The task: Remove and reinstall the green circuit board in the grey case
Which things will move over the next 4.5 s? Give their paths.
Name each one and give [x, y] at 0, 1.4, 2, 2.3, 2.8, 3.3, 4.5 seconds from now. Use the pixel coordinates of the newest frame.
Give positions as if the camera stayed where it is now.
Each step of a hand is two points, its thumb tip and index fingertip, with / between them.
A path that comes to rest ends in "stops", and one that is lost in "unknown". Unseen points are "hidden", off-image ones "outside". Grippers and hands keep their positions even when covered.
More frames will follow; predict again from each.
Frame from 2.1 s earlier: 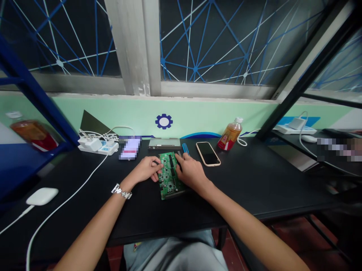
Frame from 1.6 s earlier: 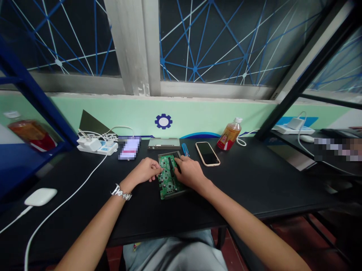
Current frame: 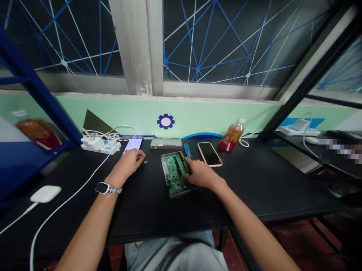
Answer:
blue-handled screwdriver: [188, 153] [193, 155] [201, 144] [202, 145] [203, 143] [177, 125] [175, 130]
left hand: [143, 160]/[146, 159] [166, 155]/[165, 155] [164, 154]/[164, 153] [163, 154]/[164, 153] [164, 153]/[165, 153] [176, 149]/[176, 147] [178, 151]/[177, 149]
right hand: [188, 175]/[185, 159] [191, 155]/[194, 158] [191, 145]/[192, 147] [191, 146]/[192, 147] [190, 145]/[185, 146] [174, 135]/[178, 139] [172, 140]/[176, 143]

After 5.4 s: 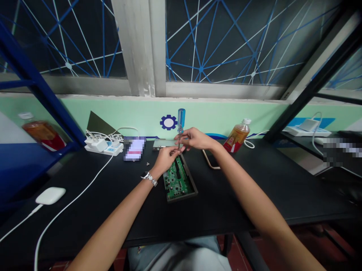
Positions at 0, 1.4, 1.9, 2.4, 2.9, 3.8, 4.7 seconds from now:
left hand: [182, 151]/[184, 151] [183, 152]/[181, 148] [183, 151]/[179, 151] [182, 150]/[184, 150] [182, 151]/[180, 151] [182, 151]/[184, 150] [159, 149]/[162, 150]
right hand: [180, 144]/[176, 141] [178, 142]/[177, 142] [175, 141]/[181, 142] [178, 142]/[176, 140] [176, 141]/[181, 142] [178, 135]/[185, 133] [178, 131]/[187, 133]

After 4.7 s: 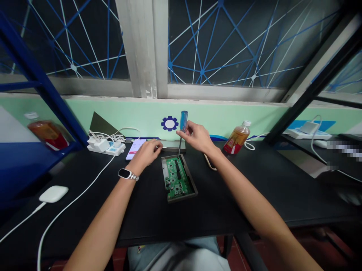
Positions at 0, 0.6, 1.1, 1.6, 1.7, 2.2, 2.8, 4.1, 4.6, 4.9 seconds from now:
blue-handled screwdriver: [182, 132] [181, 131] [182, 133] [184, 133] [185, 132] [186, 132] [186, 131] [165, 131] [166, 133] [166, 133]
left hand: [160, 150]/[163, 150] [147, 165]/[149, 165] [163, 160]/[162, 161] [164, 159]/[164, 160] [164, 158]/[164, 160] [166, 156]/[164, 160] [167, 160]/[166, 159] [166, 154]/[166, 157] [166, 156]/[166, 158] [169, 155]/[168, 151]
right hand: [178, 132]/[187, 134] [178, 128]/[181, 130] [176, 131]/[182, 129] [178, 130]/[183, 127] [179, 129]/[184, 126] [180, 128]/[186, 125] [180, 128]/[185, 123] [160, 133]/[162, 129] [161, 136]/[162, 131] [161, 136]/[163, 131]

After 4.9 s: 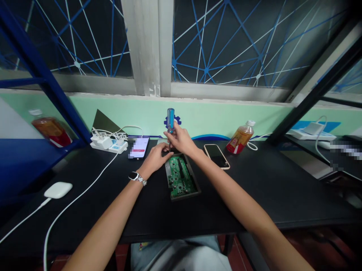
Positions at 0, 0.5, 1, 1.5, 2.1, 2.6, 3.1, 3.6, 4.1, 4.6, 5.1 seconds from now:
right hand: [165, 134]/[167, 129] [164, 136]/[167, 133] [169, 143]/[164, 139] [168, 140]/[169, 141] [166, 140]/[171, 139] [169, 140]/[166, 140] [167, 140]/[171, 141] [166, 140]/[167, 136] [167, 141]/[167, 142] [165, 139]/[171, 140] [166, 134]/[172, 134]

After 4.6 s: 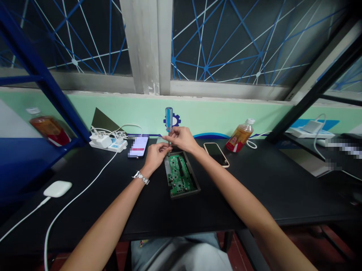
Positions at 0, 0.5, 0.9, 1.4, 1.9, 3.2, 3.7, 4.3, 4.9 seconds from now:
green circuit board: [180, 174] [180, 174] [180, 174] [180, 174] [180, 174] [173, 181] [173, 174] stops
grey open case: [182, 175] [182, 175] [182, 175] [182, 175] [182, 175] [174, 183] [174, 175] stops
blue-handled screwdriver: [169, 130] [169, 131] [170, 131] [169, 131] [169, 132] [194, 118] [190, 123] [187, 124] [187, 125]
left hand: [173, 148]/[172, 148] [173, 148]/[174, 147] [173, 148]/[176, 148] [167, 154]/[168, 157] [166, 154]/[167, 158] [173, 166]/[163, 167] [160, 157]/[151, 164] [150, 163]/[150, 163] [150, 160]/[151, 161]
right hand: [165, 137]/[170, 138] [166, 132]/[171, 132] [164, 130]/[175, 131] [163, 130]/[171, 130] [162, 130]/[173, 131] [194, 106]/[195, 110] [189, 112]/[189, 115] [187, 113]/[186, 117] [186, 114]/[186, 118]

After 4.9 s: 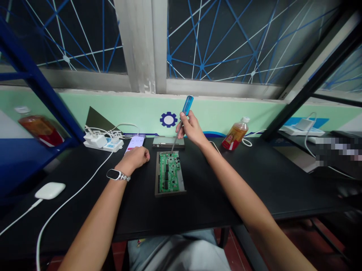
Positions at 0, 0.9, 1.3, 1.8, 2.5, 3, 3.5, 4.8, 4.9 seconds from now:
blue-handled screwdriver: [182, 123] [187, 120] [188, 120] [189, 118] [164, 127] [163, 128] stops
left hand: [146, 160]/[148, 160] [164, 147]/[166, 146] [163, 147]/[165, 145] [167, 146]/[167, 147] [164, 151]/[163, 153] [163, 151]/[164, 152] [163, 151]/[163, 153] [166, 146]/[168, 146] [167, 146]/[167, 145]
right hand: [181, 113]/[181, 117] [190, 109]/[189, 111] [190, 109]/[189, 111] [192, 108]/[191, 110] [159, 126]/[164, 124] [158, 127]/[162, 125] [156, 128]/[160, 125] [159, 137]/[158, 137] [159, 137]/[160, 138]

